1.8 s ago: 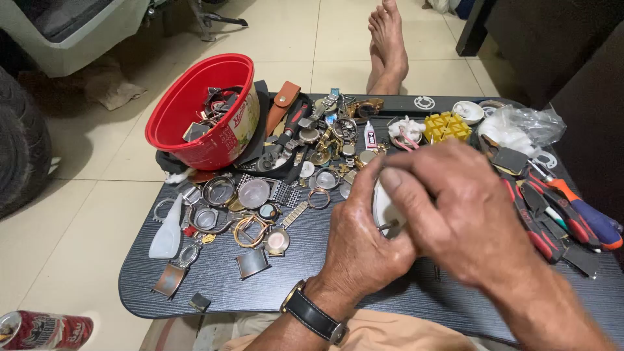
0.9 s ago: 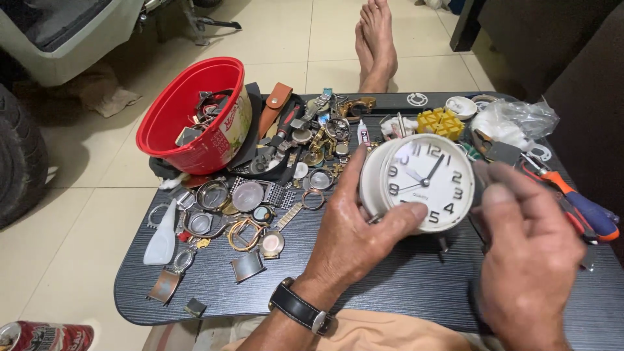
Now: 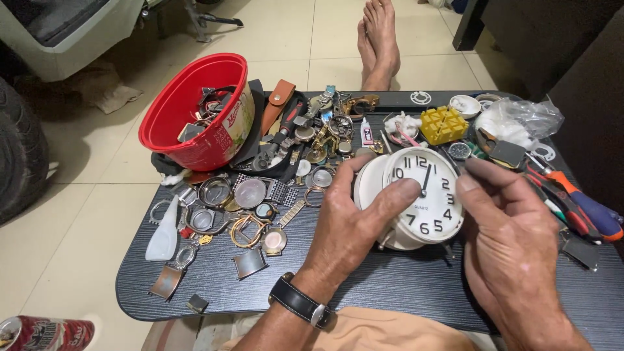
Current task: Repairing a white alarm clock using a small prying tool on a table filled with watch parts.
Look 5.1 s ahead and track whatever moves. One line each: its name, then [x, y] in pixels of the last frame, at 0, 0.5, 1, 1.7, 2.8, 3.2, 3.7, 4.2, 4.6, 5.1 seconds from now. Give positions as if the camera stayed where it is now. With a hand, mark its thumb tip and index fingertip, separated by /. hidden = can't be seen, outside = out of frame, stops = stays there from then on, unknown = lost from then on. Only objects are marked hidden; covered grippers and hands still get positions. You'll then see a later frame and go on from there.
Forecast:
white alarm clock: [417, 197] [411, 197] [413, 203] [393, 171] [392, 162] [398, 164] [403, 176] [385, 164] [369, 157] [374, 156]
small folded grey and yellow sandpaper: [462, 179] [439, 174] [437, 174] [441, 168] [442, 178] [441, 173] [450, 167] [426, 217] [395, 242] [396, 219]
left hand: [408, 193]/[374, 157] [391, 189]/[358, 149] [390, 192]/[375, 160] [370, 171]/[352, 148] [389, 173]/[360, 156] [398, 188]/[360, 140] [386, 177]/[352, 158] [370, 169]/[340, 150] [359, 163]/[323, 149] [362, 161]/[327, 149]
right hand: [466, 187]/[468, 166] [446, 167]/[442, 147] [447, 166]/[436, 154] [455, 166]/[434, 160] [451, 175]/[438, 148] [456, 168]/[442, 151] [468, 161]/[445, 149] [449, 173]/[434, 173] [446, 209]/[442, 202] [405, 223]/[409, 225]

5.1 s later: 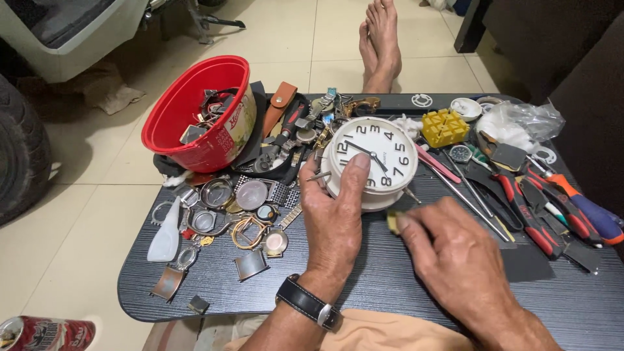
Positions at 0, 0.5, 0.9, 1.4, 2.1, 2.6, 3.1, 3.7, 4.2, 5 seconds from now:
white alarm clock: [372, 160] [381, 166] [375, 166] [372, 163] [381, 169] [380, 167] [380, 167] [387, 166] [390, 163] [393, 164]
small folded grey and yellow sandpaper: [395, 222] [431, 182] hidden hidden hidden hidden hidden [432, 192] [431, 181] [430, 187]
left hand: [361, 165]/[326, 153] [378, 172]/[334, 152] [366, 173]/[329, 153] [367, 171]/[326, 151] [371, 176]/[336, 150] [362, 168]/[334, 155] [361, 173]/[341, 156] [355, 168]/[319, 150] [362, 169]/[337, 148] [384, 178]/[352, 145]
right hand: [404, 227]/[409, 229] [444, 182]/[432, 169] [413, 201]/[420, 171] [410, 195]/[412, 181] [421, 194]/[414, 161] [434, 190]/[421, 174] [430, 179]/[415, 148] [437, 195]/[433, 157] [438, 184]/[430, 150] [449, 180]/[438, 153]

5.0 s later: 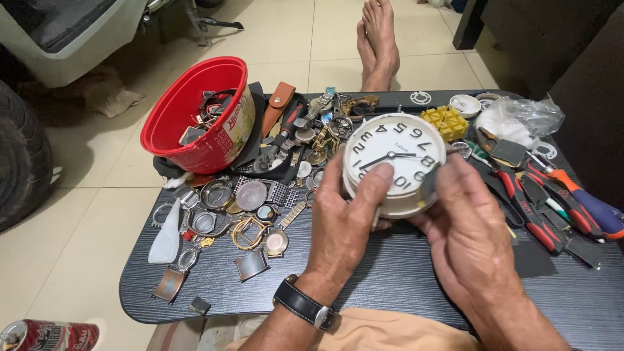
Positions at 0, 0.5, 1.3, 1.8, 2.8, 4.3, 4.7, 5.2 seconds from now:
white alarm clock: [393, 162] [398, 167] [410, 173] [397, 167] [398, 167] [390, 165] [402, 166] [402, 167]
small folded grey and yellow sandpaper: [430, 184] [430, 189] [470, 169] [433, 179] [450, 176] [431, 182] [444, 184] [443, 183]
left hand: [384, 176]/[352, 143] [401, 186]/[349, 141] [416, 207]/[364, 142] [401, 193]/[361, 145] [406, 192]/[348, 141] [386, 182]/[345, 144] [381, 169]/[341, 149] [386, 175]/[349, 152]
right hand: [449, 177]/[438, 150] [453, 177]/[436, 152] [488, 163]/[450, 155] [461, 165]/[433, 161] [480, 163]/[448, 164] [446, 179]/[443, 192] [453, 185]/[463, 205] [457, 180]/[461, 194]

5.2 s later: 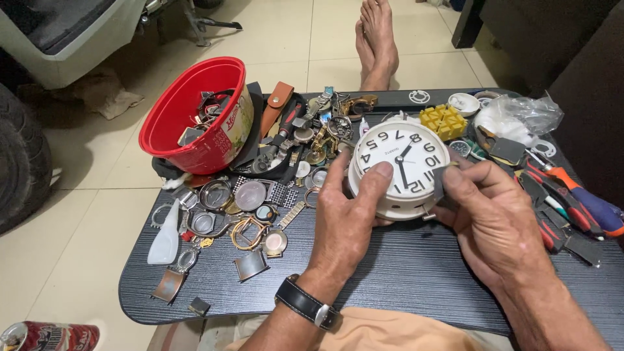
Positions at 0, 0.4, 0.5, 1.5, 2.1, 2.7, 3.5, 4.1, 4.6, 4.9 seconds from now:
white alarm clock: [400, 166] [407, 176] [402, 171] [384, 160] [384, 158] [384, 158] [386, 159] [397, 159] [400, 168] [394, 163]
small folded grey and yellow sandpaper: [441, 181] [460, 166] [456, 169] [448, 170] [428, 183] [432, 178] [416, 184] [425, 178] [455, 163] [421, 188]
left hand: [383, 173]/[346, 151] [392, 188]/[369, 156] [387, 183]/[360, 155] [365, 169]/[349, 150] [370, 169]/[347, 151] [379, 177]/[358, 153] [364, 169]/[327, 150] [387, 182]/[341, 147] [374, 174]/[341, 149] [374, 174]/[347, 151]
right hand: [455, 178]/[459, 192] [470, 154]/[461, 168] [466, 163]/[458, 172] [464, 163]/[453, 159] [440, 169]/[444, 170] [445, 166]/[439, 160] [429, 179]/[427, 147] [437, 178]/[426, 146] [468, 158]/[430, 141] [432, 183]/[424, 151]

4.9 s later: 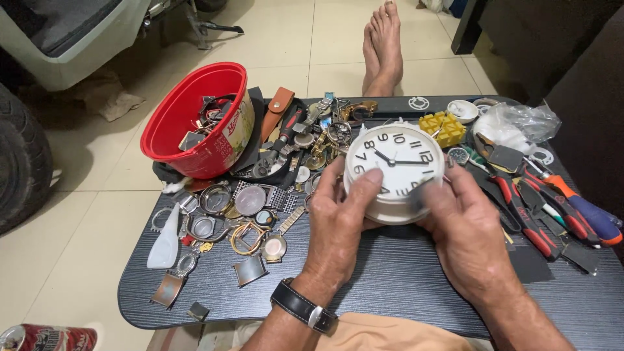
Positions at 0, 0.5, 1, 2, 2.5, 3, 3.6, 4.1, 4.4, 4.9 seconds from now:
white alarm clock: [393, 170] [399, 166] [403, 169] [407, 170] [409, 172] [412, 170] [413, 179] [411, 179] [403, 174] [406, 174]
small folded grey and yellow sandpaper: [420, 195] [426, 189] [432, 188] [457, 167] [440, 183] [438, 199] [444, 203] [459, 190] [401, 212] [420, 199]
left hand: [373, 181]/[346, 157] [390, 184]/[365, 156] [385, 185]/[340, 151] [397, 197]/[359, 145] [401, 202]/[360, 150] [406, 207]/[367, 150] [391, 189]/[347, 153] [400, 196]/[367, 159] [393, 191]/[362, 157] [395, 190]/[357, 156]
right hand: [431, 190]/[423, 158] [440, 186]/[432, 154] [445, 184]/[432, 154] [475, 158]/[441, 149] [458, 177]/[434, 161] [455, 187]/[436, 156] [459, 190]/[436, 158] [473, 176]/[444, 170] [409, 210]/[443, 161] [431, 191]/[454, 164]

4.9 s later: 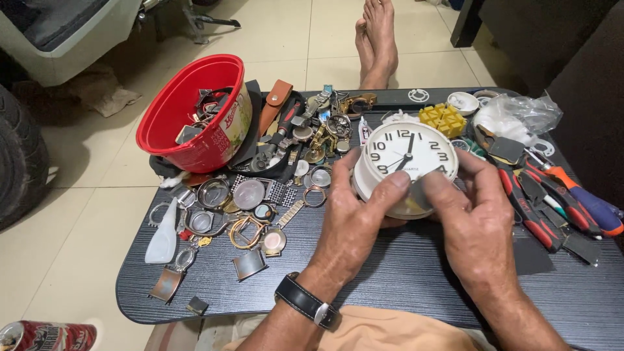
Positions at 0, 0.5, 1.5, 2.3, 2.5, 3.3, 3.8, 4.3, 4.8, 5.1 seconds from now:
white alarm clock: [408, 166] [415, 171] [403, 171] [399, 162] [402, 168] [416, 165] [401, 161] [396, 159] [413, 162] [400, 158]
small folded grey and yellow sandpaper: [421, 192] [468, 169] [454, 175] hidden hidden hidden hidden [444, 186] [467, 187] [439, 199]
left hand: [397, 182]/[358, 148] [401, 191]/[369, 146] [377, 180]/[375, 155] [383, 184]/[357, 146] [377, 183]/[372, 151] [385, 177]/[373, 157] [376, 174]/[363, 149] [371, 170]/[359, 149] [405, 193]/[378, 148] [379, 171]/[367, 156]
right hand: [433, 183]/[456, 156] [478, 154]/[458, 158] [465, 163]/[444, 157] [457, 170]/[441, 161] [465, 166]/[443, 158] [479, 163]/[450, 156] [458, 168]/[448, 161] [454, 179]/[448, 174] [480, 168]/[472, 165] [454, 185]/[459, 159]

